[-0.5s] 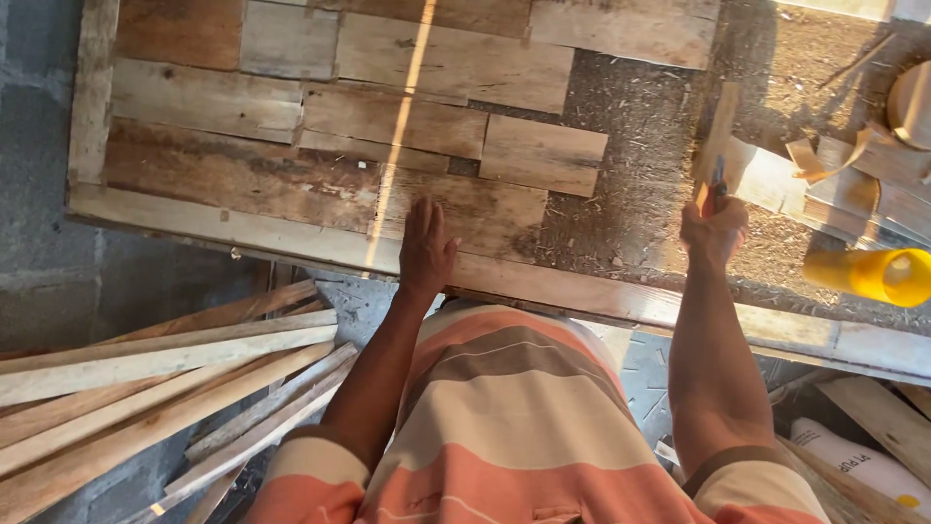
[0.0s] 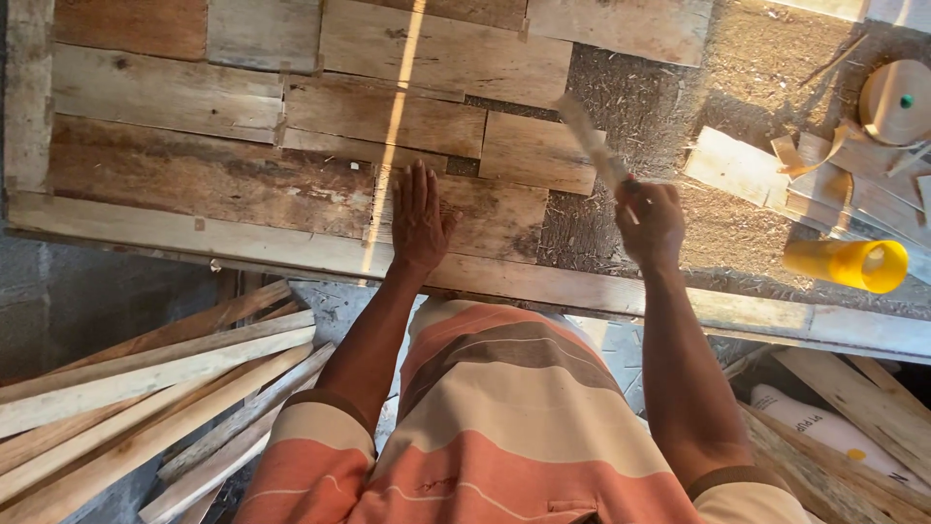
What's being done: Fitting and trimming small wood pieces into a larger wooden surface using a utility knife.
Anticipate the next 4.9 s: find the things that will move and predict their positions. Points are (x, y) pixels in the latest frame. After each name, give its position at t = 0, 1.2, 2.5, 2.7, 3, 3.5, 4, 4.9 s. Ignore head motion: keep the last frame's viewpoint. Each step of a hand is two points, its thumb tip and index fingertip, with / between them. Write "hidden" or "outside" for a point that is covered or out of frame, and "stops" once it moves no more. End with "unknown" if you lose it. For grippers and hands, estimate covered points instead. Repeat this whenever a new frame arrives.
utility knife with red and black handle: (626, 186) (549, 181) (546, 174) (549, 172) (558, 164) (489, 194) (482, 193) (477, 194)
thin narrow wood veneer strip: (594, 144) (499, 177) (499, 173) (504, 172) (517, 174) (532, 183) stops
left hand: (460, 210)/(428, 166) (466, 214)/(432, 165) (468, 216)/(456, 163) (467, 217)/(457, 162) (462, 218)/(454, 164) (458, 222)/(455, 168) (454, 205)/(458, 182) (452, 207)/(472, 171)
right hand: (621, 207)/(631, 193) (556, 189)/(557, 184) (553, 182)/(555, 179) (552, 178)/(556, 179) (547, 194)/(566, 169) (485, 221)/(500, 187) (480, 228)/(492, 188) (477, 228)/(488, 189)

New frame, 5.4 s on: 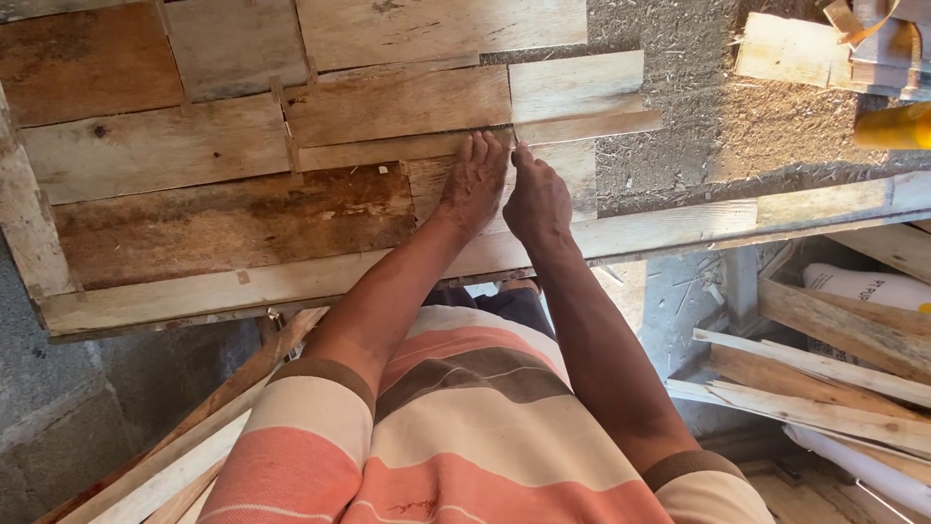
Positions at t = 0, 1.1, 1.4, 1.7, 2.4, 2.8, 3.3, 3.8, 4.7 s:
utility knife with red and black handle: (516, 154) (518, 154) (516, 154) (519, 152) (523, 167) (606, 146) (673, 126) (683, 148) (532, 181)
thin narrow wood veneer strip: (575, 128) (572, 127) (571, 128) (571, 127) (570, 131) (564, 130) (574, 129) (584, 160) (582, 154)
left hand: (498, 175)/(505, 131) (492, 177)/(506, 134) (491, 179)/(505, 135) (492, 176)/(504, 135) (497, 180)/(508, 137) (499, 180)/(503, 138) (509, 182)/(512, 138) (514, 206)/(525, 173) (506, 198)/(518, 164)
right hand: (524, 188)/(522, 147) (526, 182)/(523, 144) (525, 187)/(524, 144) (526, 180)/(525, 144) (533, 192)/(522, 171) (600, 166)/(608, 158) (646, 129)/(661, 134) (663, 163)/(676, 163) (541, 207)/(541, 175)

